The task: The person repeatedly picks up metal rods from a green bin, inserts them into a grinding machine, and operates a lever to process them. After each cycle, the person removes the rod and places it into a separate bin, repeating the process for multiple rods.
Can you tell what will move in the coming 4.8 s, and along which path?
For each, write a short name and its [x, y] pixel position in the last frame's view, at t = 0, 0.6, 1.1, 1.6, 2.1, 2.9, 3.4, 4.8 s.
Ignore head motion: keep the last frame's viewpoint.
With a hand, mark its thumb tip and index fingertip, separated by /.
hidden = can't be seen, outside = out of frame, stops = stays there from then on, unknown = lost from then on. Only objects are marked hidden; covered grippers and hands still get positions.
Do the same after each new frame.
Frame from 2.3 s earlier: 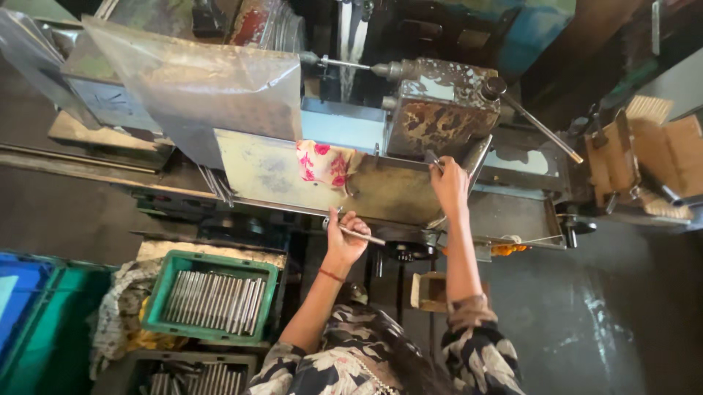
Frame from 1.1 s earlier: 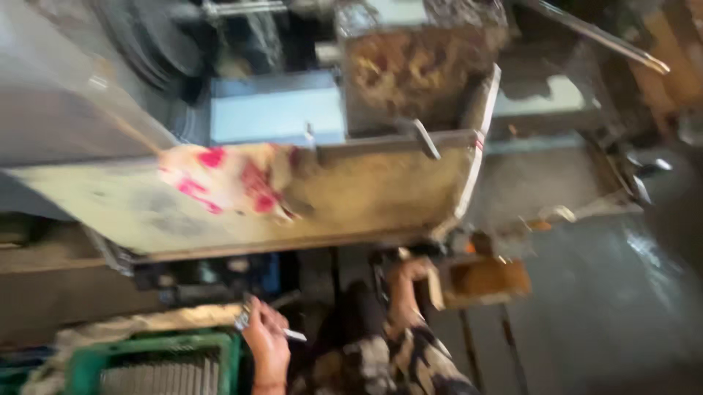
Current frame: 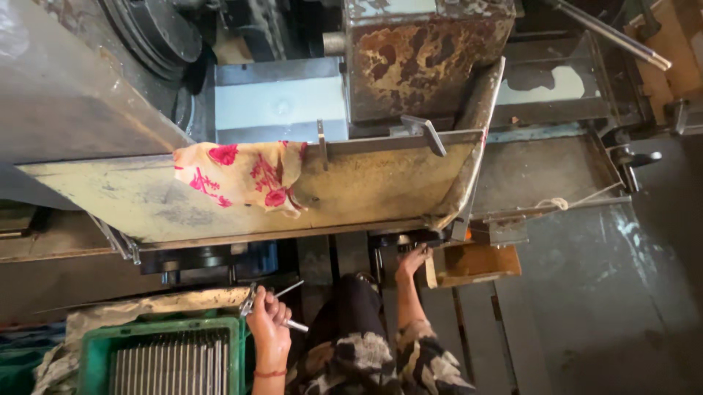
steel rod: [282, 320] [291, 285] [325, 255] [340, 233] [286, 255] [232, 337] [163, 378] [216, 343]
ring-shaped metal clamp: [252, 301] [265, 269] [306, 231] [334, 205] [284, 253] [227, 339] outside [138, 282]
left hand: [260, 285]/[268, 300] [277, 249]/[282, 264] [324, 216]/[326, 234] [353, 199]/[355, 210] [300, 240]/[308, 263] [239, 337]/[236, 338] [162, 361]/[178, 387] [208, 338]/[194, 323]
right hand: [419, 235]/[428, 244] [423, 233]/[415, 238] [521, 221]/[519, 229] [511, 216]/[515, 230] [507, 217]/[499, 216] [251, 339]/[232, 331] [181, 356]/[191, 371] [173, 274]/[175, 265]

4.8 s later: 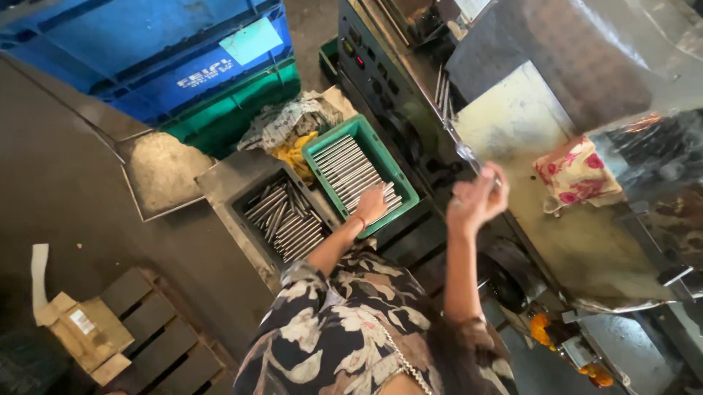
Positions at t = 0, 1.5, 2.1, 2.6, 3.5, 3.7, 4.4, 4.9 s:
steel rod: hidden [297, 201] [304, 208] [426, 216] [526, 329] [528, 333] [508, 306] [518, 281]
ring-shaped metal clamp: [466, 153] [454, 256] [440, 264] [469, 245] [527, 322] [526, 325] [535, 290] [520, 278]
left hand: [388, 193]/[390, 179] [313, 195]/[316, 201] [324, 205]/[324, 212] [403, 195]/[414, 204] [535, 349]/[544, 332] [532, 349]/[540, 335] [553, 308]/[545, 305] [537, 303]/[532, 291]
right hand: [489, 171]/[487, 167] [467, 273]/[470, 270] [452, 284]/[456, 279] [484, 270]/[486, 263] [544, 330]/[528, 328] [544, 326]/[526, 334] [547, 323]/[552, 320] [522, 308]/[533, 304]

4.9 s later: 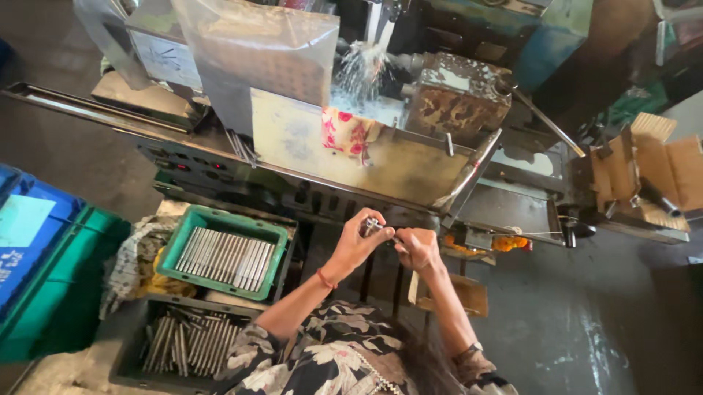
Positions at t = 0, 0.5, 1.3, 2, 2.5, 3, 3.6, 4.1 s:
steel rod: hidden hidden hidden [371, 56] [373, 72] [374, 69] [365, 63] [366, 61]
steel rod: [369, 227] [345, 211] [377, 170] [377, 87] [376, 88] [379, 71] [369, 64] [370, 61]
ring-shaped metal clamp: [372, 224] [346, 209] [379, 170] [366, 69] [367, 68] [363, 60] [351, 58] [351, 56]
left hand: [392, 231]/[384, 226] [360, 217]/[355, 214] [392, 170]/[387, 172] [379, 50]/[372, 47] [380, 52]/[371, 49] [383, 49]/[367, 48] [372, 45]/[351, 44] [371, 42]/[350, 41]
right hand: [395, 242]/[398, 234] [363, 243]/[360, 240] [393, 199]/[385, 213] [571, 136]/[571, 155] [577, 143]/[576, 158] [586, 140]/[579, 155] [585, 140]/[580, 156] [570, 155]/[573, 168]

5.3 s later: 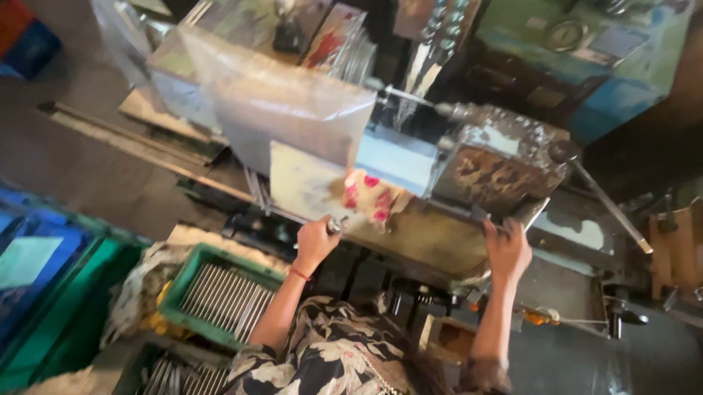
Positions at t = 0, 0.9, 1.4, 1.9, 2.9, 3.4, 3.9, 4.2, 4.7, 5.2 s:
steel rod: [333, 226] [295, 286] [299, 301] [255, 280] [268, 286] [270, 284] [260, 302] [254, 309] [239, 318] [241, 293]
ring-shaped metal clamp: [335, 224] [283, 285] [251, 285] [221, 286] [269, 282] [270, 281] [263, 296] [257, 304] [243, 313] [239, 287]
small metal gauge with handle: [487, 221] [311, 288] [319, 304] [427, 258] [482, 224] stops
left hand: [344, 224]/[332, 226] [283, 266]/[283, 259] [268, 277]/[266, 287] [228, 270]/[232, 282] [286, 276]/[284, 289] [289, 272]/[283, 284] [281, 283]/[272, 305] [277, 290]/[268, 310] [258, 291]/[252, 316] [257, 290]/[262, 289]
right hand: [492, 225]/[505, 227] [317, 279]/[320, 279] [325, 292]/[333, 295] [432, 243]/[433, 247] [380, 211]/[380, 208] [327, 268]/[324, 272] [299, 285]/[298, 297] [304, 283]/[299, 293] [274, 293]/[271, 292] [261, 281]/[261, 275]

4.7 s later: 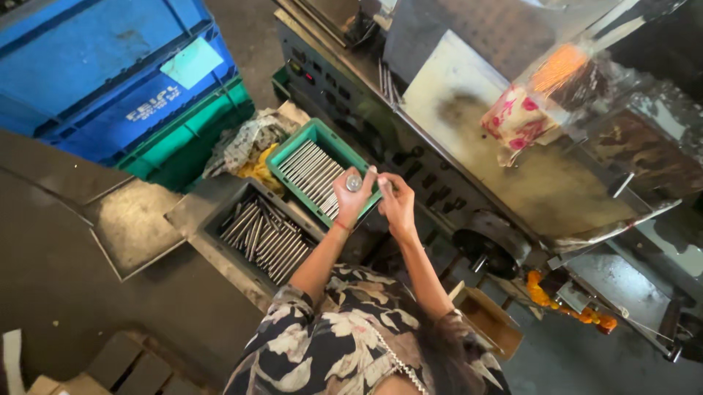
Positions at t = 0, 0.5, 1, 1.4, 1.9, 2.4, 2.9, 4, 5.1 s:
steel rod: [353, 183] [353, 167] [343, 197] [346, 201] [346, 201] hidden hidden hidden hidden
steel rod: hidden hidden hidden [273, 219] [309, 188] [397, 205] [420, 214] [439, 213] [564, 150]
ring-shaped metal clamp: [354, 182] [357, 161] [428, 191] [440, 214] [417, 217] [409, 188] [426, 213] [439, 211] [587, 142]
left hand: [374, 169]/[360, 188] [366, 171]/[367, 174] [347, 192]/[344, 187] [276, 212]/[285, 220] [305, 209]/[313, 204] [401, 202]/[403, 177] [428, 221]/[431, 202] [459, 225]/[450, 218] [607, 142]/[599, 147]
right hand: [382, 179]/[378, 178] [380, 161]/[379, 158] [449, 203]/[449, 202] [457, 227]/[457, 225] [433, 230]/[435, 226] [433, 206]/[432, 199] [449, 218]/[440, 223] [453, 237]/[456, 229] [609, 192]/[610, 189]

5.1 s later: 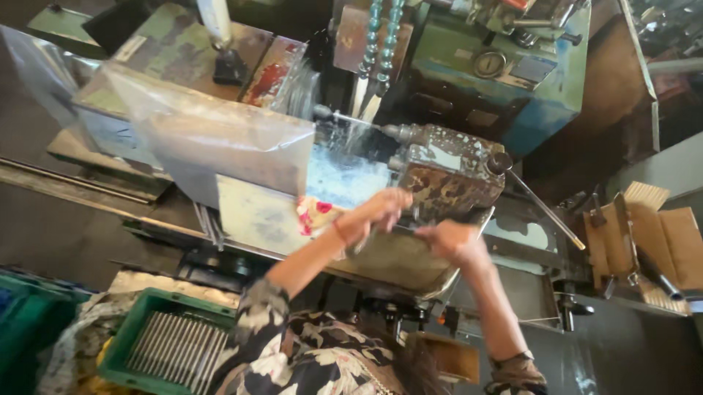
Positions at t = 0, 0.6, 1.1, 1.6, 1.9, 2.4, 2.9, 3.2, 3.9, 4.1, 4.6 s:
steel rod: [357, 121] [358, 122] [363, 136] [355, 133] [352, 129] [354, 128] [356, 117] [332, 180] [264, 264] [276, 273] [251, 279]
steel rod: [379, 219] [361, 150] [369, 140] [359, 132] [357, 127] [359, 127] [358, 124] [358, 124] [358, 124] [358, 124] hidden
ring-shaped metal clamp: [335, 115] [335, 115] [346, 116] [336, 124] [332, 123] [334, 124] [337, 95] [334, 174] [263, 257] [267, 258] [253, 276]
ring-shaped metal clamp: [395, 200] [348, 133] [354, 125] [338, 125] [336, 123] [336, 123] [336, 120] [336, 117] [336, 117] [336, 117] hidden
left hand: [406, 197]/[405, 201] [361, 119]/[353, 113] [368, 115]/[356, 113] [360, 118]/[341, 115] [356, 114]/[338, 112] [356, 110]/[338, 109] [355, 100]/[348, 107] [349, 183]/[338, 193] [281, 249]/[275, 260] [286, 246]/[283, 262] [274, 256]/[269, 272]
right hand: [432, 235]/[431, 233] [567, 221]/[569, 241] [580, 222]/[575, 238] [581, 223]/[574, 237] [574, 227]/[571, 244] [572, 232]/[569, 246] [495, 315]/[498, 328] [484, 327]/[476, 328] [307, 253]/[303, 265] [308, 248]/[303, 261] [287, 263]/[283, 261]

